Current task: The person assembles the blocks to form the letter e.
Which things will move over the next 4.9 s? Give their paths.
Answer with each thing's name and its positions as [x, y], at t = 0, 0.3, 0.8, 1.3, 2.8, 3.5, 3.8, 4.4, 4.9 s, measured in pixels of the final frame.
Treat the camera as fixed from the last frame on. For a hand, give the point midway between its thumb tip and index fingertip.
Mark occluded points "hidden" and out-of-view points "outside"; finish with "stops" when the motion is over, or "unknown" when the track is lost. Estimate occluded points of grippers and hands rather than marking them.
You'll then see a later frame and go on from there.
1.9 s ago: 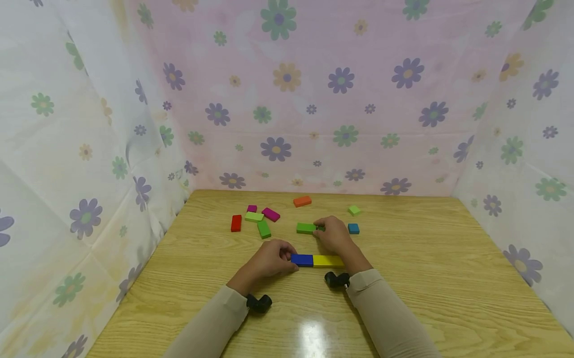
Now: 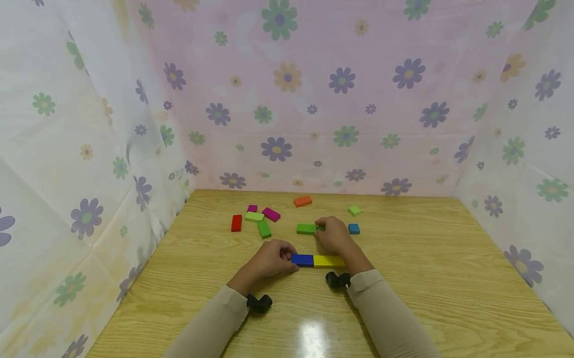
right hand: [320, 228] [322, 225] [338, 222] [351, 231] [345, 262] stops

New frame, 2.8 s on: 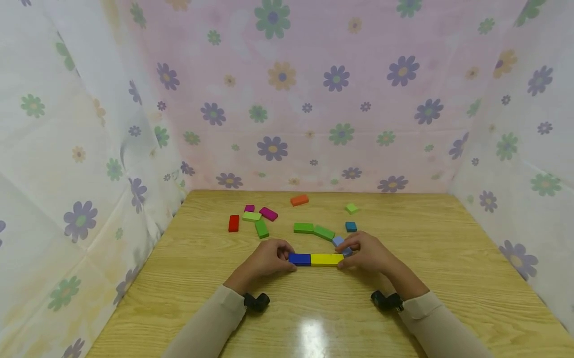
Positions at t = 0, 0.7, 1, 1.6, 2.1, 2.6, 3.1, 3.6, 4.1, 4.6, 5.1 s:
green rectangular block: [261, 229] [261, 229] [261, 228] [260, 226] [264, 226] [275, 228] [280, 230] stops
left hand: [301, 263] [271, 233] [267, 236] [267, 232] [269, 234] [279, 234] [283, 233] [287, 233] stops

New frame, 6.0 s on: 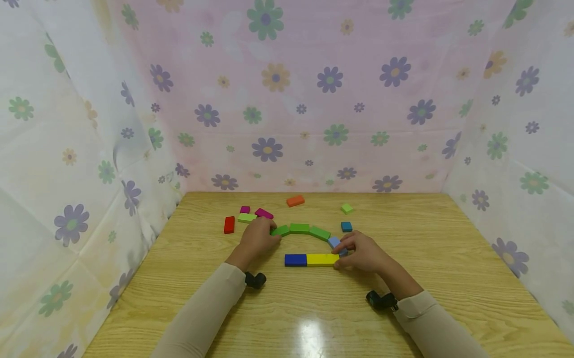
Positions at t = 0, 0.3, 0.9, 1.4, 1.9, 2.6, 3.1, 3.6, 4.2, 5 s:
red rectangular block: [230, 225] [230, 225] [230, 225] [230, 225] [230, 225] [230, 222] [231, 221] [233, 219] [250, 225] [262, 240]
left hand: [284, 234] [283, 234] [283, 234] [284, 235] [266, 219] [238, 212] [234, 224] [238, 221] [257, 225] [269, 240]

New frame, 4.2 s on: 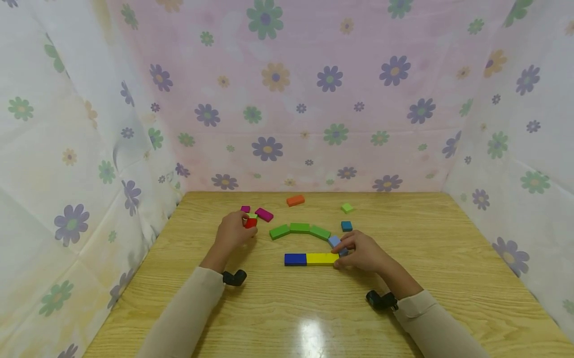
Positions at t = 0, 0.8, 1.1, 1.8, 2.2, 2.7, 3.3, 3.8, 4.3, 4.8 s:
red rectangular block: [250, 225] [262, 239] [264, 242] stops
left hand: [257, 225] [269, 240] [271, 242] [273, 244] [273, 244] [274, 244] [274, 244] [274, 243] [274, 241] [264, 224]

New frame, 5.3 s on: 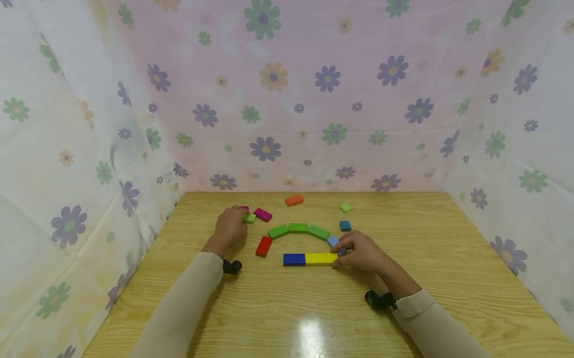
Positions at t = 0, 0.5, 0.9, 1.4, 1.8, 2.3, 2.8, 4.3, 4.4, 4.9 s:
light green rectangular block: [248, 218] [248, 220] [247, 224] [245, 229] [245, 239] [248, 256] [257, 263] stops
left hand: [251, 220] [251, 224] [249, 227] [250, 230] [252, 239] [255, 260] [262, 271] [268, 275] stops

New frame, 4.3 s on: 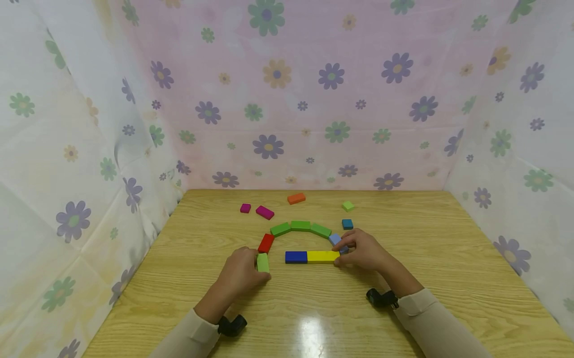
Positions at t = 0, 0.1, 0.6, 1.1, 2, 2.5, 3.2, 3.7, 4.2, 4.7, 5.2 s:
left hand: [270, 273] [270, 272] [270, 272] [270, 272] [269, 269] [270, 269] [270, 275] [262, 226] [253, 206] [251, 211] [250, 213]

